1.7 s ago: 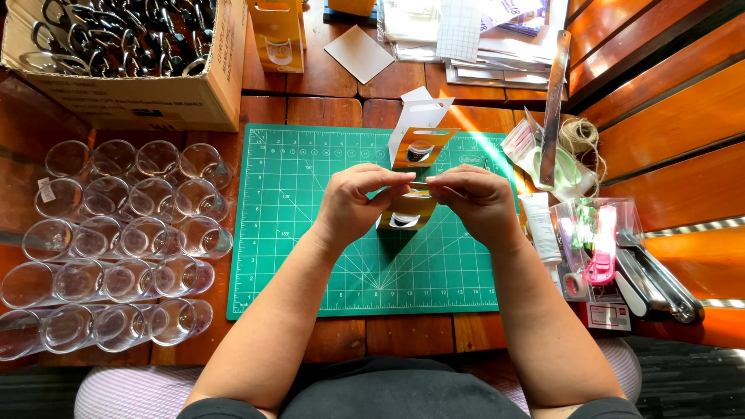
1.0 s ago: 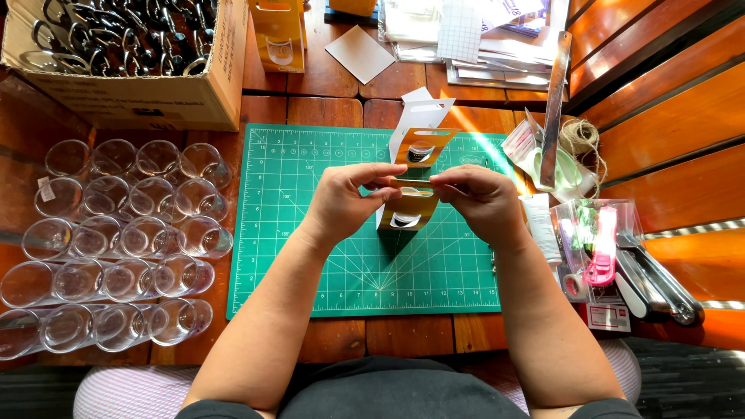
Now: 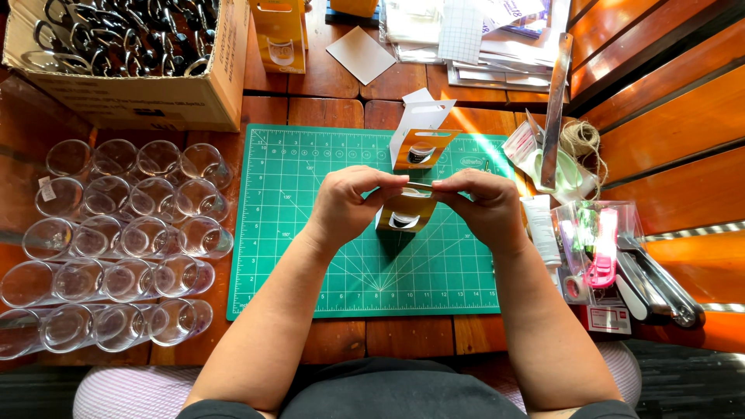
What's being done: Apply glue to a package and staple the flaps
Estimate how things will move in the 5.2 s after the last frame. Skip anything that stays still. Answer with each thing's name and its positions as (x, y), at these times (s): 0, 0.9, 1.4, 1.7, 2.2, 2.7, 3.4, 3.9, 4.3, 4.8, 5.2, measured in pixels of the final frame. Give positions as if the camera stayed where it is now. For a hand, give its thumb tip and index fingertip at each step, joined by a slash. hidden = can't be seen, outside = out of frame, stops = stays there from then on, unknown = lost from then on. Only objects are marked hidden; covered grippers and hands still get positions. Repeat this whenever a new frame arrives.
yellow cardboard cup package: (405, 208) (407, 208) (406, 209) (409, 211) (412, 210) (411, 208) (407, 207) (398, 199) stops
left hand: (399, 185)/(407, 182) (400, 199)/(399, 158) (403, 189)/(407, 184) (418, 188)/(419, 184) (418, 195)/(418, 190) (412, 190)/(412, 187) (400, 185)/(402, 177) (403, 180)/(401, 180) (389, 185)/(388, 173) (388, 182)/(385, 181) (389, 179)/(389, 178)
right hand: (433, 196)/(437, 185) (431, 188)/(432, 180) (429, 190)/(432, 182) (421, 191)/(426, 178) (429, 195)/(430, 184) (431, 190)/(435, 186) (424, 188)/(429, 181) (405, 184)/(411, 179) (419, 186)/(423, 176) (420, 184)/(426, 180) (422, 180)/(428, 173)

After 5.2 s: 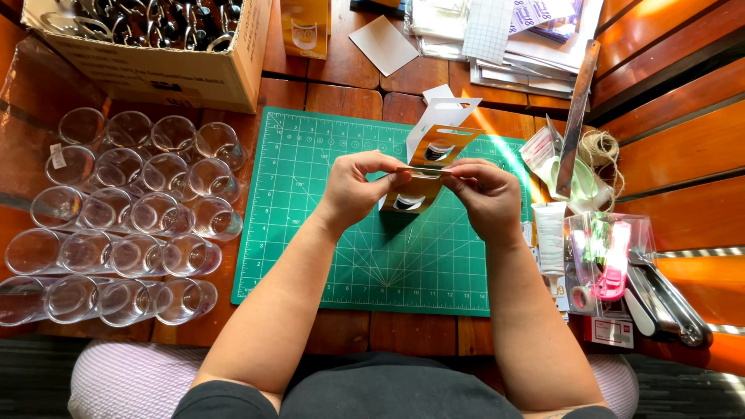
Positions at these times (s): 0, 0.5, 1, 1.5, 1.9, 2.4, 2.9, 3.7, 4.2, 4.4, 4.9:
yellow cardboard cup package: (411, 192) (363, 149) (330, 104) (320, 107) stops
yellow cardboard cup package: (438, 139) (438, 139) (438, 139) (439, 138) (438, 143) (437, 160) stops
left hand: (409, 175)/(409, 174) (348, 104)/(357, 108) (310, 69)/(318, 66) (397, 156)/(389, 126) (392, 163)/(388, 144) (441, 173)/(432, 121) (441, 151)/(449, 127) (438, 146)/(446, 132) (437, 144)/(446, 131) (435, 143)/(446, 129) (434, 142)/(443, 115)
right hand: (441, 178)/(447, 171) (470, 178)/(472, 167) (481, 153)/(494, 118) (435, 182)/(438, 128) (421, 180)/(433, 132) (439, 180)/(458, 129) (457, 155)/(465, 132) (458, 148)/(461, 135) stops

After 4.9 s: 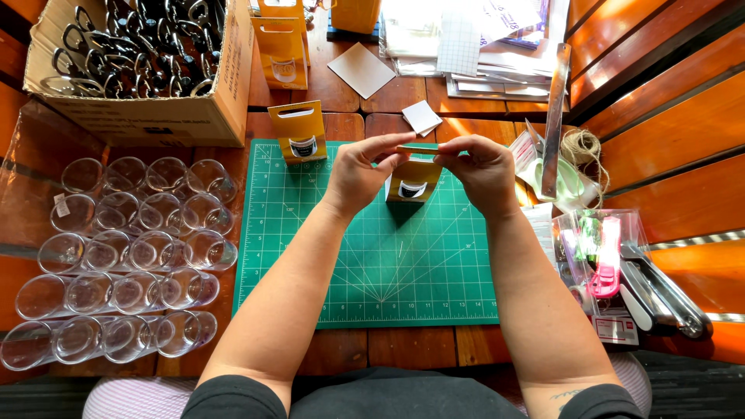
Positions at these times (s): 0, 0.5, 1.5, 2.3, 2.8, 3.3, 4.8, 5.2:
left hand: (410, 156)/(415, 130) (407, 155)/(406, 118) (409, 164)/(408, 160) (412, 158)/(416, 150) (414, 169)/(411, 158) (401, 162)/(399, 155) (417, 157)/(416, 156) (412, 168)/(410, 159)
right hand: (431, 157)/(437, 145) (432, 157)/(438, 145) (430, 168)/(435, 160) (431, 164)/(436, 151) (423, 171)/(429, 162) (427, 166)/(430, 160) (420, 158)/(426, 153) (422, 167)/(424, 158)

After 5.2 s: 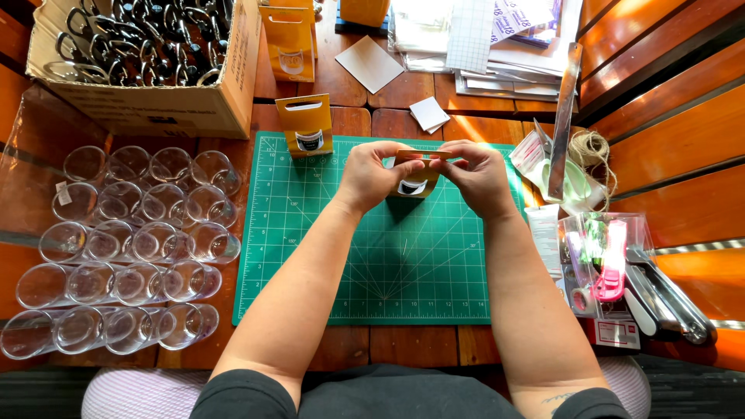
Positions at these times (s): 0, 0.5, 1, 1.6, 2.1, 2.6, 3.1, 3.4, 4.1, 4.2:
yellow cardboard cup package: (414, 176) (414, 176) (414, 178) (411, 180) (414, 179) (414, 179) (414, 179) (416, 183) (367, 96) (359, 96)
black stapler: (669, 300) (669, 300) (669, 300) (669, 300) (669, 300) (657, 290) (698, 291) (653, 303) (526, 337) (523, 335)
left hand: (420, 164)/(418, 155) (413, 155)/(413, 145) (411, 159)/(409, 153) (417, 171)/(414, 160) (388, 150)/(380, 128) (365, 158)/(362, 149) (403, 167)/(392, 144) (431, 166)/(422, 163) (379, 77)/(370, 79) (369, 74)/(362, 75)
right hand: (429, 164)/(432, 155) (437, 161)/(438, 149) (436, 156)/(438, 149) (418, 170)/(420, 155) (529, 198)/(548, 170) (627, 311)/(664, 268) (672, 308)/(719, 277) unknown

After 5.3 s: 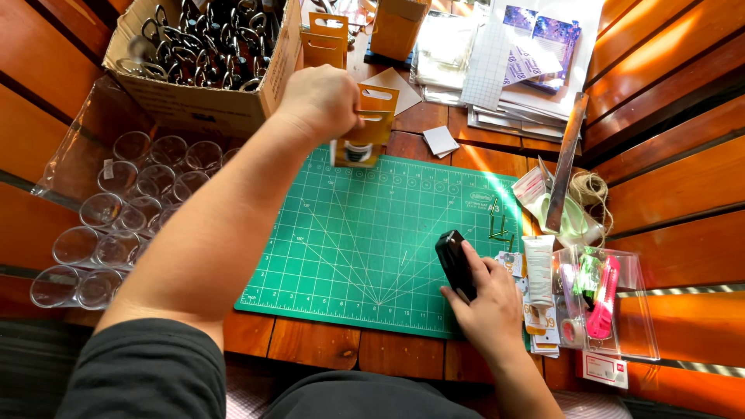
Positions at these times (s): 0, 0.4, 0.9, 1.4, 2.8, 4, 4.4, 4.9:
yellow cardboard cup package: (359, 140) (408, 192) (406, 207) (407, 206) (392, 199) (374, 201) stops
black stapler: (459, 268) (450, 269) (456, 276) (456, 276) (444, 159) (425, 175) (428, 175) (432, 174)
left hand: (369, 125)/(353, 123) (406, 172)/(402, 173) (399, 194)/(400, 189) (405, 197)/(403, 191) (403, 189)/(397, 190) (395, 192)/(389, 193) stops
right hand: (445, 292)/(466, 245) (434, 261)/(450, 227) (418, 200)/(421, 190) (420, 195)/(423, 190) (432, 164)/(463, 126) (423, 176)/(446, 151) (425, 175)/(450, 150) (422, 174)/(457, 149)

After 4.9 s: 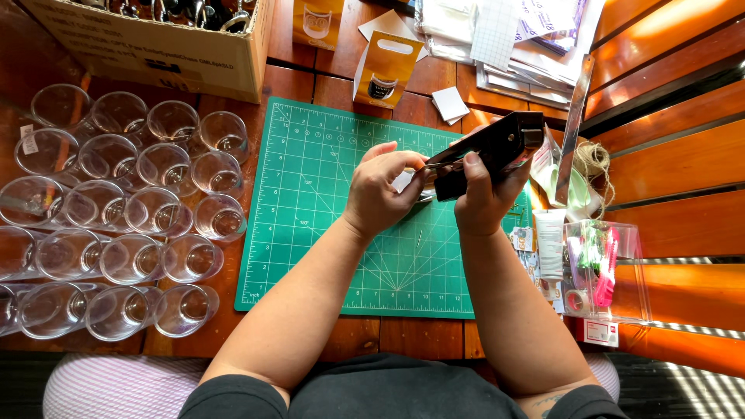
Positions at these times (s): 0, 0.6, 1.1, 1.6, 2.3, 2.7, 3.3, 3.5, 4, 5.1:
yellow cardboard cup package: (413, 184) (415, 184) (416, 185) (417, 185) (420, 185) (421, 184) (434, 185) (444, 191) (443, 193) (436, 189)
black stapler: (487, 155) (487, 153) (485, 155) (485, 156) (486, 156) (485, 154) (513, 135) (593, 125) (490, 182) (541, 208)
left hand: (426, 170)/(421, 174) (430, 171)/(424, 174) (433, 183)/(437, 152) (434, 182)/(438, 153) (451, 204)/(442, 152) (454, 202)/(443, 156) (454, 202)/(439, 141) (447, 193)/(444, 168) (450, 191)/(452, 176) (441, 164)/(446, 157)
right hand: (462, 150)/(509, 123) (471, 151)/(514, 125) (464, 148)/(492, 132) (466, 148)/(485, 136) (471, 148)/(488, 137) (467, 145)/(487, 135) (520, 129)/(535, 107) (608, 113)/(596, 91) (454, 185)/(486, 145) (459, 163)/(463, 157)

